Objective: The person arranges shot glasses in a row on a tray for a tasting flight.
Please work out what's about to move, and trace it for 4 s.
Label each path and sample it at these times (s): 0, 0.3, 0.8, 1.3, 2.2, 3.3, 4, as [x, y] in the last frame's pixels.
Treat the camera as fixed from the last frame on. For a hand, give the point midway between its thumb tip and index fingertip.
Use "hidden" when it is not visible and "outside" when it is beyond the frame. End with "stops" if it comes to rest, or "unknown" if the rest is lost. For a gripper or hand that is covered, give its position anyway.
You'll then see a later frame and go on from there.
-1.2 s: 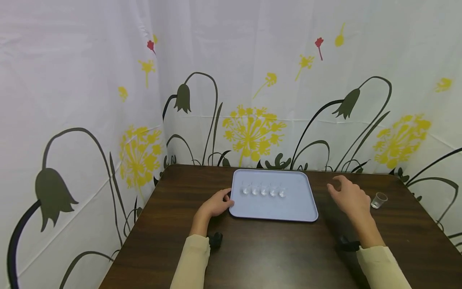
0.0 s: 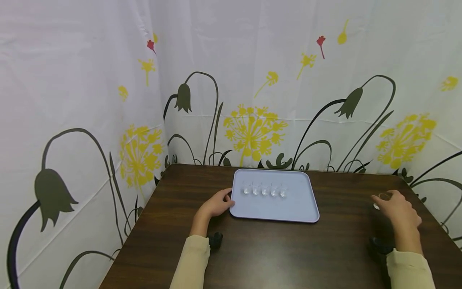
clear shot glass: [381, 201] [380, 202] [382, 200] [372, 195] [336, 188] [304, 191] [294, 192]
right hand: [370, 193] [367, 197] [370, 198] [360, 192] [322, 188] [291, 189] [283, 192]

